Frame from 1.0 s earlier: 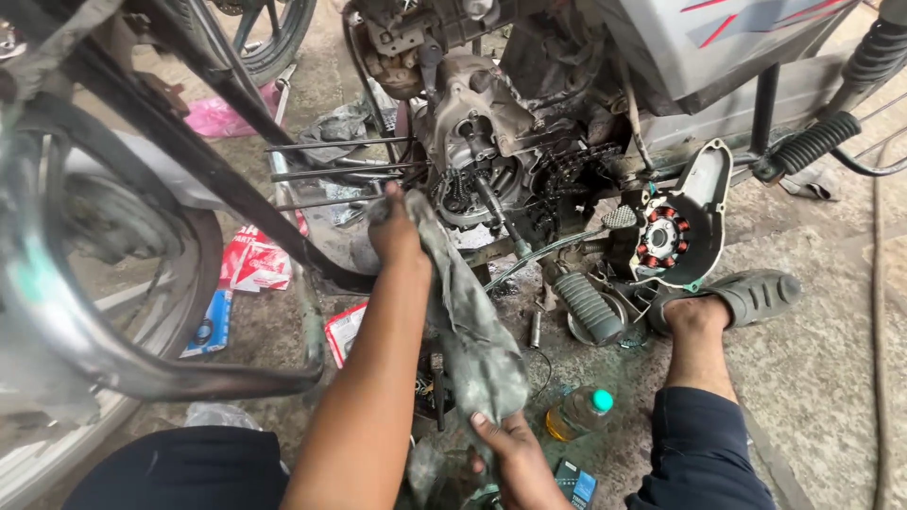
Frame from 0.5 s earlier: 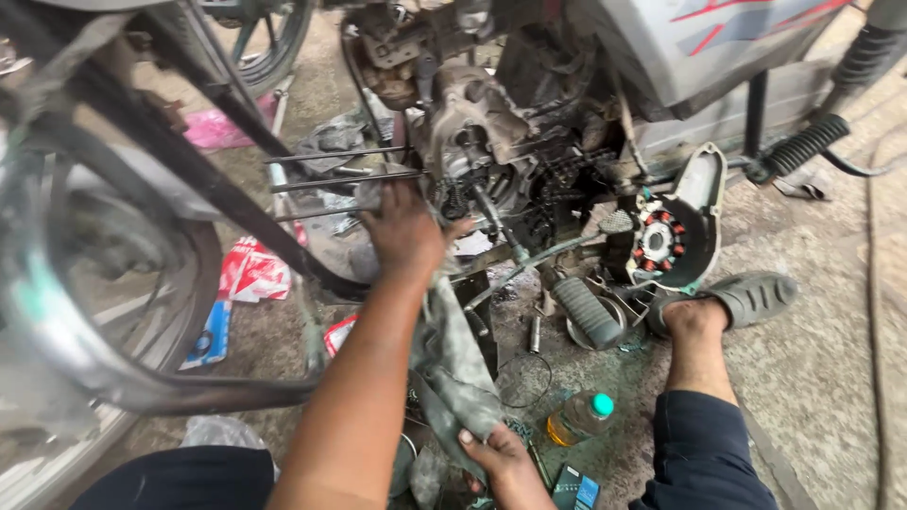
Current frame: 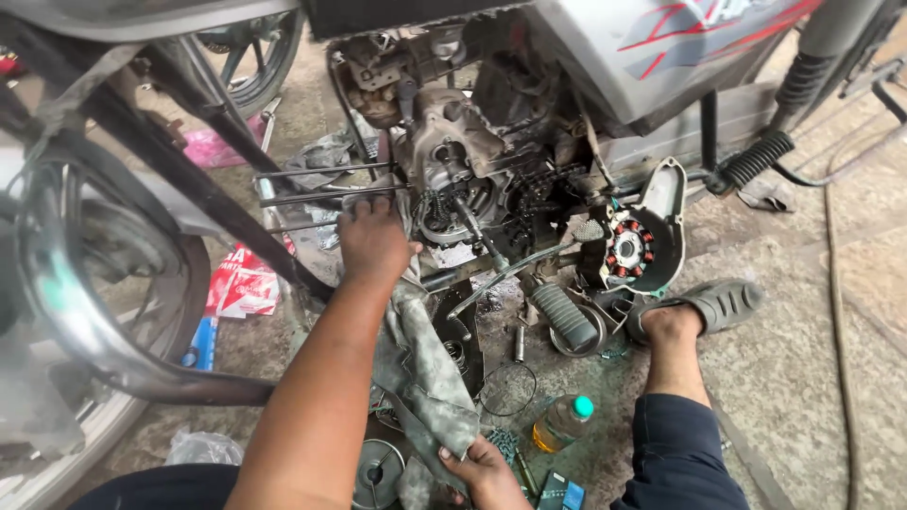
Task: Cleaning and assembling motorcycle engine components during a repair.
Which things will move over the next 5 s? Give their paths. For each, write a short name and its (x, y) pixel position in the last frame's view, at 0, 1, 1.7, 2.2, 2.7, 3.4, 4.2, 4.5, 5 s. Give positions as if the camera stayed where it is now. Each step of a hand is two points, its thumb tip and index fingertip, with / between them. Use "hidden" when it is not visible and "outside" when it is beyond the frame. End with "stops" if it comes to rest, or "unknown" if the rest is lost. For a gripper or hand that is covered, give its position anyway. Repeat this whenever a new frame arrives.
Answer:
grey cleaning rag: (424, 366) (414, 361) (414, 350) (421, 349) (414, 349) (420, 328) (470, 497) (461, 480) (470, 442)
red-edged clear parts packet: (321, 358) (321, 358) (321, 358) (321, 358) (321, 358) (321, 358) (321, 358) (321, 358) (400, 312)
left hand: (420, 246)/(392, 210) (411, 240)/(407, 230) (428, 254)/(415, 219) (428, 267)/(413, 232) (440, 274)/(412, 244) (436, 311)/(438, 308) (374, 399)/(358, 392) (377, 372)/(344, 382) (351, 363)/(343, 372)
right hand: (442, 453)/(436, 430) (458, 493)/(439, 475) (470, 475)/(458, 458) (493, 478)/(478, 454) unknown

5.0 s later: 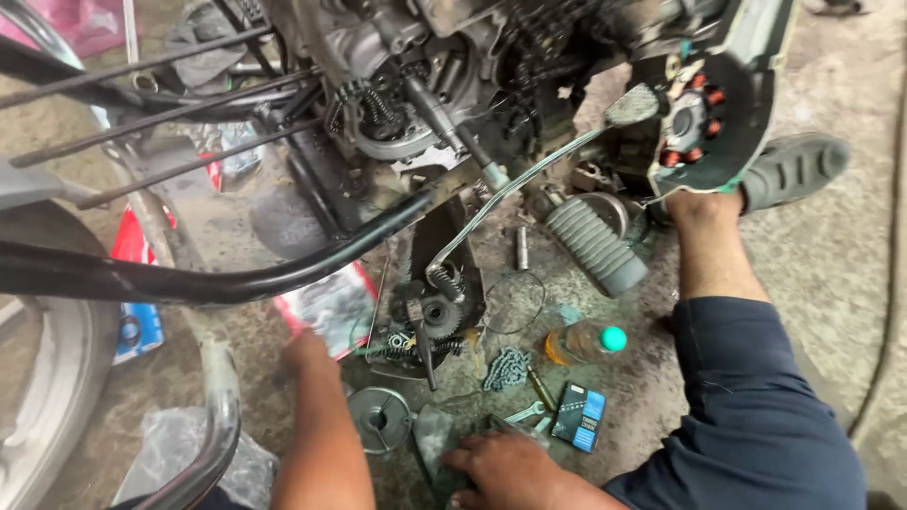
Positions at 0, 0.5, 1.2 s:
grey cleaning rag: (451, 462) (463, 509) outside
red-edged clear parts packet: (333, 305) (238, 433) hidden
left hand: (305, 329)/(300, 338) (245, 393)/(199, 402) outside/(345, 489)
right hand: (460, 506)/(447, 461) outside/(454, 471) (646, 391)/(608, 356)

